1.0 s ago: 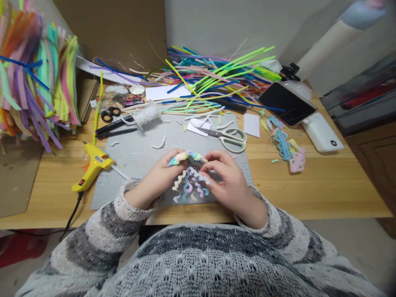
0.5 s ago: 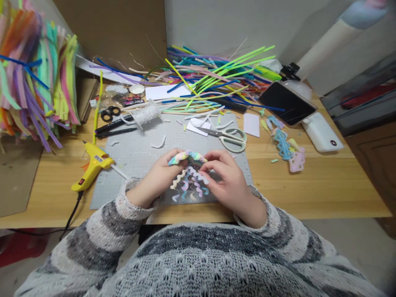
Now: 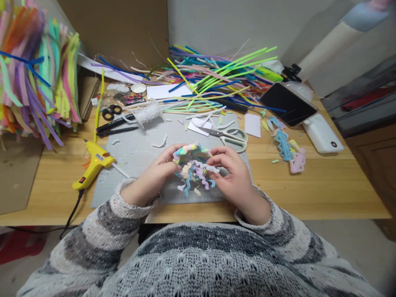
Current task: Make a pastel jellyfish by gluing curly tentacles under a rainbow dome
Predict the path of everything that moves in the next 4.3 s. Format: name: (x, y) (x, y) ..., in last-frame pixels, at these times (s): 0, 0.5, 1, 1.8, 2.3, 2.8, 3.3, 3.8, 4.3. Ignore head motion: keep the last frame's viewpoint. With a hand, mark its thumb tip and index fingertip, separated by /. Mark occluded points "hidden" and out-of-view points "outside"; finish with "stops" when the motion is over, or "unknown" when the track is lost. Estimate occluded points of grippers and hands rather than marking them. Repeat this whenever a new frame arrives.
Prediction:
pastel pipe cleaner jellyfish: (194, 167) (195, 164) (193, 167) (192, 167) (191, 168) (189, 169) (198, 166) (196, 174) (187, 163)
left hand: (182, 170)/(191, 149) (188, 165)/(191, 145) (183, 163)/(189, 145) (182, 162)/(188, 146) (183, 162)/(186, 151) (188, 164)/(182, 153) (191, 174)/(192, 147) (193, 169)/(196, 156) unknown
right hand: (208, 169)/(208, 168) (215, 157)/(213, 147) (207, 165)/(200, 150) (206, 169)/(203, 151) (205, 171)/(201, 152) (203, 170)/(199, 155) (213, 160)/(206, 147) (206, 164)/(202, 152) (214, 158)/(201, 150)

